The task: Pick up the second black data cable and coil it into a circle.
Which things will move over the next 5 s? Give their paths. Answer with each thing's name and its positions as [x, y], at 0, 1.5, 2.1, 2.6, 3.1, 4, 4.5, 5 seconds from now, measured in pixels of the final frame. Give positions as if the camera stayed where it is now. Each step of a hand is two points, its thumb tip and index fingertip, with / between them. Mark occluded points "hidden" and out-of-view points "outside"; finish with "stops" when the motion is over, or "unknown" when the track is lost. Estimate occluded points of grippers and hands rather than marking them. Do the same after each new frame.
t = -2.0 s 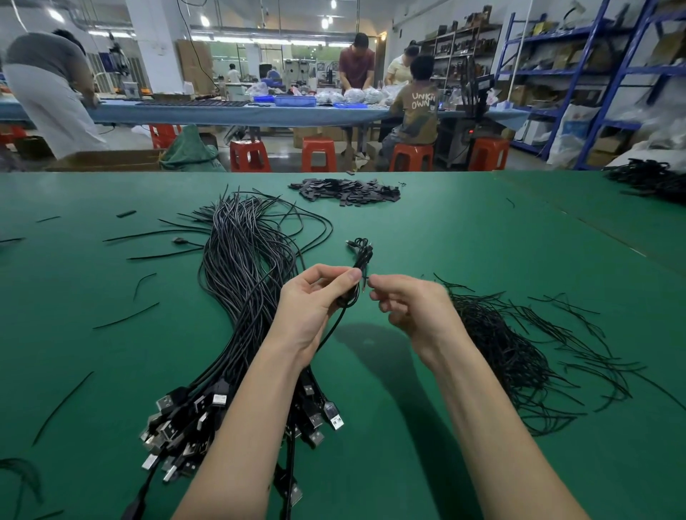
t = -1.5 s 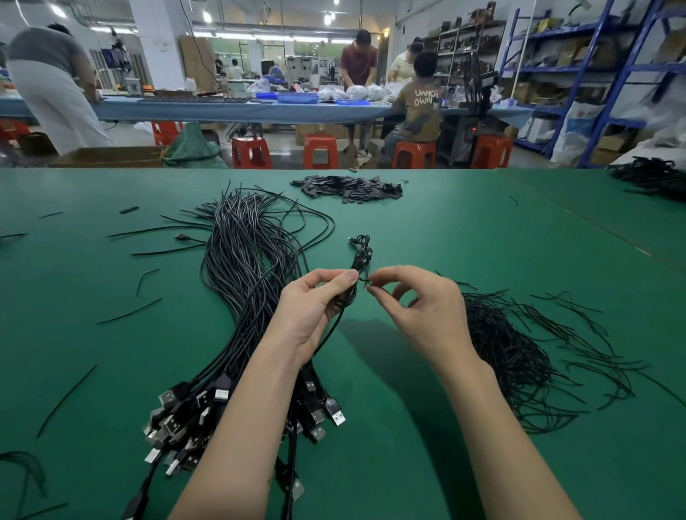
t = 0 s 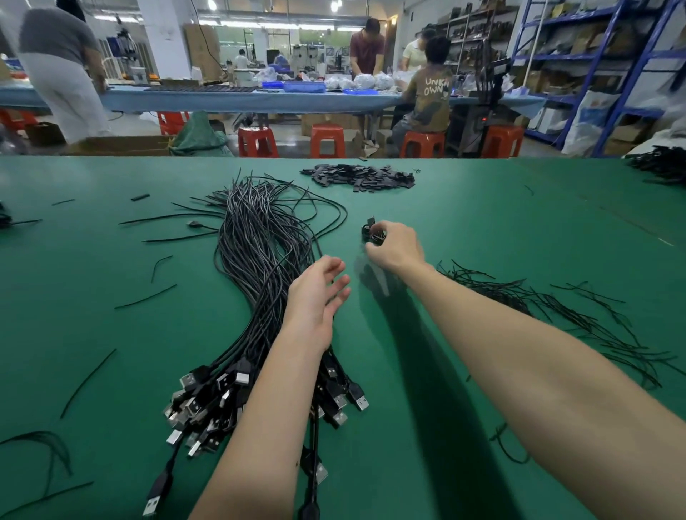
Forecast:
black USB data cable: [373, 234] [386, 237] stops
black USB data cable: hidden [416, 329] [397, 309] [420, 280] [367, 268] [360, 282] [385, 292] [367, 277]
left hand: [332, 259]/[341, 263] [363, 263]/[372, 292] [333, 225]/[339, 249] [396, 266]/[425, 302] [334, 224]/[370, 215] [360, 236]/[397, 251] [378, 264]/[404, 292] [342, 240]/[368, 252]
right hand: [369, 241]/[371, 229] [406, 243]/[385, 258] [422, 329]/[413, 343] [441, 255]/[438, 259] [402, 320]/[402, 325] [408, 349]/[400, 357] [406, 262]/[402, 259] [403, 318]/[395, 318]

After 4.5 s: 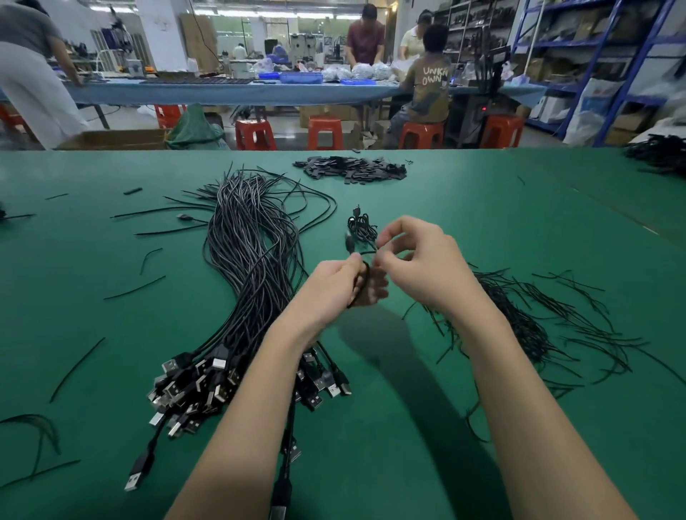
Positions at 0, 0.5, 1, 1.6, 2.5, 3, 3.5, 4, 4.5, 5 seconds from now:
black USB data cable: [362, 281] [344, 267] [372, 271] [371, 255] [376, 257] [367, 260] [366, 262] [369, 266] [359, 260] [378, 271]
black twist tie: hidden hidden hidden hidden hidden [421, 303] [371, 255] [359, 265] [366, 265] [387, 276]
left hand: [357, 254]/[382, 281] [321, 231]/[345, 242] [356, 234]/[356, 264] [366, 260]/[370, 264] [364, 258]/[366, 265] [354, 263]/[357, 267] [357, 262]/[360, 267] [358, 257]/[357, 271] [348, 248]/[352, 259] [375, 261]/[374, 272]
right hand: [381, 252]/[377, 248] [379, 306]/[369, 306] [371, 261]/[367, 267] [376, 247]/[365, 241] [407, 249]/[396, 254] [424, 299]/[418, 298] [378, 250]/[376, 252] [375, 272]/[369, 273] [371, 268]/[371, 267] [387, 276]/[393, 268]

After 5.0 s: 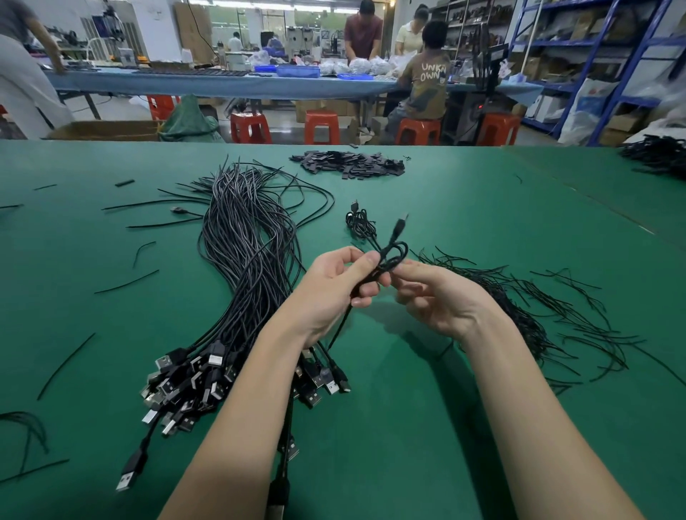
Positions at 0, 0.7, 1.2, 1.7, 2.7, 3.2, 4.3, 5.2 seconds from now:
black USB data cable: [378, 266] [386, 274] [366, 272] [365, 265] [355, 258] [353, 258] [341, 258] [346, 260]
black twist tie: [388, 271] [379, 264] [379, 257] [371, 247] [368, 249] [365, 248] [357, 251] [360, 254]
left hand: [376, 256]/[375, 267] [383, 278]/[365, 273] [380, 268]/[381, 258] [366, 241]/[372, 250] [363, 246]/[352, 237] [357, 244]/[349, 238] [347, 246]/[336, 241] [350, 245]/[342, 249]
right hand: [388, 271]/[394, 263] [384, 260]/[408, 252] [381, 257]/[385, 262] [382, 245]/[383, 245] [370, 252]/[372, 253] [374, 250]/[373, 250] [363, 266]/[368, 250] [363, 256]/[360, 267]

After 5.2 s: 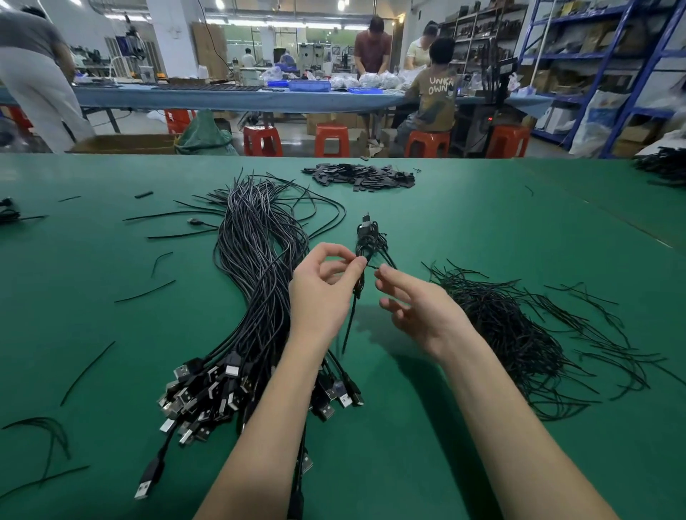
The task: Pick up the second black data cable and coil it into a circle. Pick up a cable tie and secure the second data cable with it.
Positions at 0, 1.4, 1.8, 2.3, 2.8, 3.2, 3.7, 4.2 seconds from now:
black USB data cable: [359, 273] [365, 244] stops
black USB data cable: hidden [361, 320] [356, 324] [385, 273] [382, 299] [388, 326] [383, 319] [365, 311]
left hand: [363, 259]/[355, 262] [359, 290]/[368, 315] [363, 287]/[369, 313] [392, 258]/[396, 291] [311, 236]/[307, 258] [321, 230]/[310, 262] [357, 252]/[394, 270] [383, 270]/[416, 310]
right hand: [375, 269]/[373, 281] [365, 323]/[373, 332] [352, 358]/[360, 359] [426, 239]/[383, 267] [378, 294]/[400, 333] [407, 337]/[422, 358] [384, 281]/[375, 279] [409, 276]/[415, 276]

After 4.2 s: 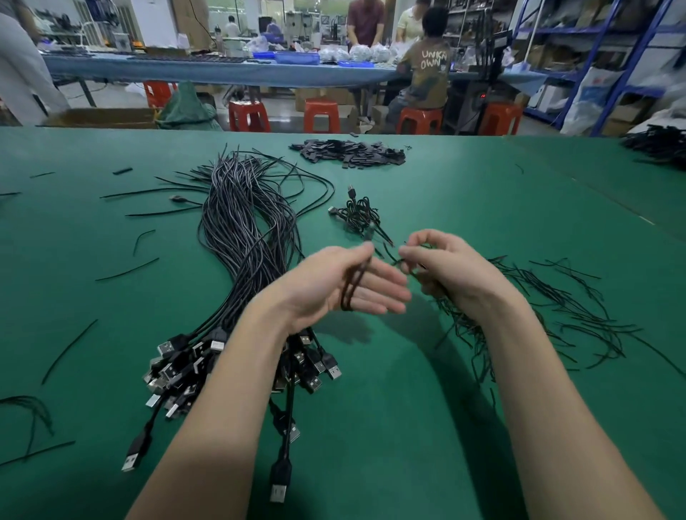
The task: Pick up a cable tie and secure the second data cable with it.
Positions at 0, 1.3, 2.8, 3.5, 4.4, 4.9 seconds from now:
black USB data cable: [353, 285] [345, 265] [363, 246] [383, 247] stops
black twist tie: hidden hidden hidden hidden [463, 270] [391, 215]
left hand: [370, 244]/[403, 283] [329, 225]/[342, 237] [356, 255]/[367, 256] [369, 249]/[373, 255] [367, 254]/[371, 259] [366, 254]/[369, 256]
right hand: [397, 251]/[403, 250] [377, 312]/[365, 319] [364, 236]/[361, 231] [425, 222]/[426, 241] [471, 267]/[464, 266] [396, 216]/[396, 213]

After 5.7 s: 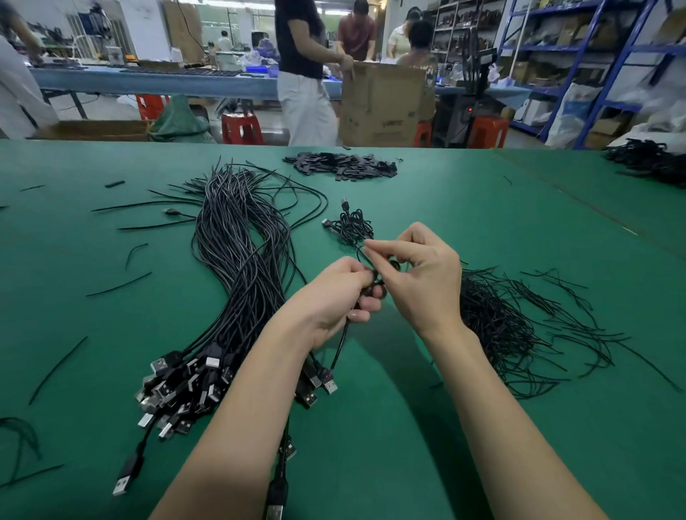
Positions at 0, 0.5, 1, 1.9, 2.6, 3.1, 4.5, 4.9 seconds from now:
black USB data cable: [374, 280] [349, 257] [360, 264] [354, 279] [357, 272] [351, 265] [338, 276] [338, 275]
black twist tie: [363, 257] [356, 260] [372, 268] [373, 268] [365, 260] [362, 251] [353, 265] [350, 265]
left hand: [366, 276]/[368, 272] [333, 245]/[334, 252] [357, 251]/[353, 264] [370, 278]/[371, 275] [360, 254]/[361, 257] [363, 254]/[349, 246] [349, 259]/[339, 257] [347, 260]/[338, 257]
right hand: [367, 245]/[367, 239] [360, 262]/[359, 259] [374, 276]/[380, 281] [375, 274]/[376, 277] [370, 260]/[370, 264] [361, 256]/[364, 250] [352, 269]/[357, 264] [354, 260]/[347, 269]

